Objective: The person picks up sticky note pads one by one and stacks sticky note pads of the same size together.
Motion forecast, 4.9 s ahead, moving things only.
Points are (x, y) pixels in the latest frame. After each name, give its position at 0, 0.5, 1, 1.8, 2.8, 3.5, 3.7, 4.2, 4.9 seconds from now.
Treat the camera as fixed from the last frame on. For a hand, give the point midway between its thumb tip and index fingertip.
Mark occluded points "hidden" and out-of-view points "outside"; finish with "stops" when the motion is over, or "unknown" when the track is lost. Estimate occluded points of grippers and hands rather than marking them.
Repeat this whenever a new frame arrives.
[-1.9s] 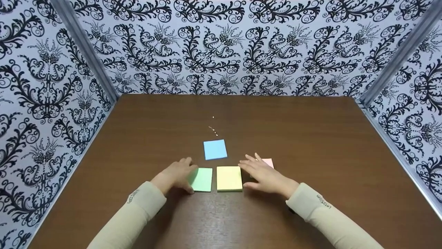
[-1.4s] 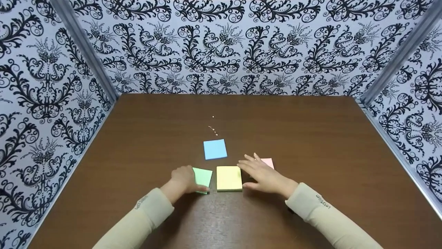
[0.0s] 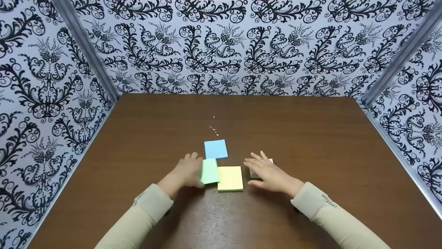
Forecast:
green sticky note pad: (208, 172) (232, 177) stops
blue sticky note pad: (215, 149) (215, 149) (215, 149) (215, 149) (215, 149) (215, 149) (216, 149) (222, 149) (229, 152)
left hand: (205, 177) (229, 177) (229, 179) (222, 179) stops
right hand: (247, 174) (248, 176) (249, 176) (243, 177) (232, 179) (230, 163) (228, 162) (235, 162) (231, 154)

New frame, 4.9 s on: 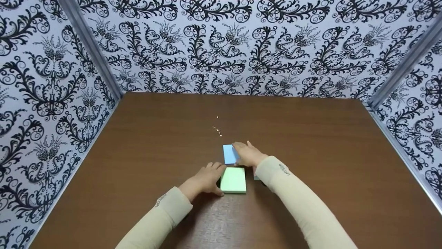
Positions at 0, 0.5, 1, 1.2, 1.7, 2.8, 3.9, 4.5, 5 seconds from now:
blue sticky note pad: (232, 154) (230, 155) (229, 155) (229, 151) (231, 158) (229, 178) (228, 178) (232, 179) (232, 179)
right hand: (234, 156) (227, 156) (226, 156) (226, 152) (227, 158) (223, 179) (222, 179) (229, 176) (237, 180)

